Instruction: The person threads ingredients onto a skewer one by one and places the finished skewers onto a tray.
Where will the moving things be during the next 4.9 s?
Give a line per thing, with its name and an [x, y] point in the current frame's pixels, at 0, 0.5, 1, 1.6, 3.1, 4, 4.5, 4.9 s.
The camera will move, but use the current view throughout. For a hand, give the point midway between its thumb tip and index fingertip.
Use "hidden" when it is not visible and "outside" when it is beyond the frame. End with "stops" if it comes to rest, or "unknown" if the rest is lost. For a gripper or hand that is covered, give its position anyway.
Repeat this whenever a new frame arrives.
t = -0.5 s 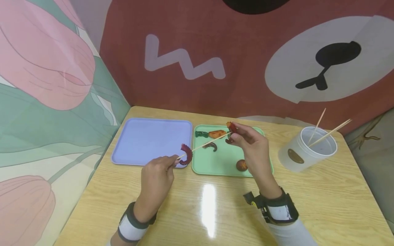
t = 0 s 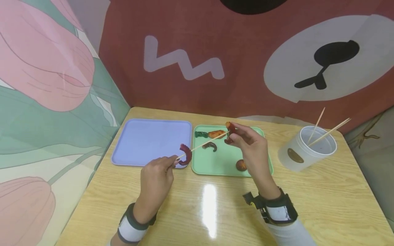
wooden skewer: [201, 146] [202, 145] [203, 146] [182, 145] [192, 148] [196, 149] [141, 133] [124, 143]
dark red toy octopus tentacle: [187, 153] [191, 152] [195, 152] [171, 154] [177, 155] [184, 156] [136, 140] [123, 143]
dark red toy octopus tentacle: [231, 130] [224, 135] [208, 145] [183, 146] [190, 150] [197, 149] [144, 130] [128, 135]
dark red toy octopus tentacle: [211, 145] [211, 145] [210, 145] [208, 144] [221, 132] [210, 140] [151, 120] [133, 127]
left hand: [179, 160] [182, 159] [183, 158] [163, 160] [166, 161] [172, 160] [132, 150] [118, 154]
right hand: [233, 131] [222, 136] [208, 144] [213, 145] [221, 133] [210, 141] [223, 142] [227, 146]

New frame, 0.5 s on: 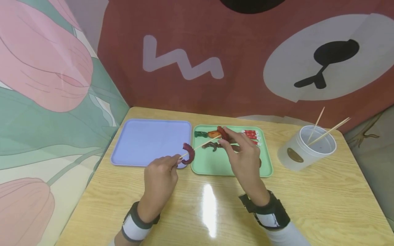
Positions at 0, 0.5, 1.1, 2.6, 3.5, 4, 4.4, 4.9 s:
wooden skewer: [202, 146] [203, 146] [182, 145] [191, 148] [195, 149] [140, 133] [123, 143] hidden
dark red toy octopus tentacle: [190, 152] [194, 152] [171, 154] [176, 156] [183, 156] [135, 140] [122, 143] hidden
dark red toy octopus tentacle: [223, 135] [208, 145] [182, 146] [189, 150] [197, 149] [143, 130] [128, 135] hidden
dark red toy octopus tentacle: [211, 145] [209, 145] [208, 144] [221, 132] [210, 140] [150, 120] [132, 127] hidden
left hand: [181, 159] [183, 158] [163, 160] [165, 161] [171, 161] [131, 150] [118, 155] unknown
right hand: [222, 136] [207, 144] [212, 145] [221, 133] [210, 141] [222, 142] [227, 146] unknown

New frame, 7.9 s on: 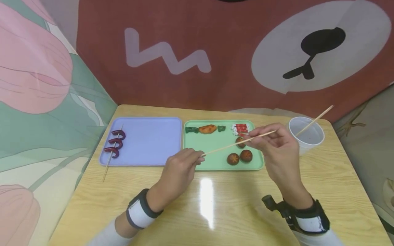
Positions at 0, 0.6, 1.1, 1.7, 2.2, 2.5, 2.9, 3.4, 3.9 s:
wooden skewer: [239, 143] [212, 149] [211, 145] [213, 146] [214, 146] [214, 147] [215, 147] [219, 145] [222, 139]
brown toy mushroom: [233, 159] [231, 159] [235, 144] [250, 133] [251, 133] [251, 134] [250, 135] [245, 135] [235, 134]
left hand: [205, 158] [185, 157] [183, 158] [187, 159] [188, 160] [188, 160] [188, 160] [194, 161] [199, 159]
right hand: [256, 136] [231, 163] [231, 144] [255, 131] [255, 131] [255, 133] [255, 134] [249, 136] [236, 136]

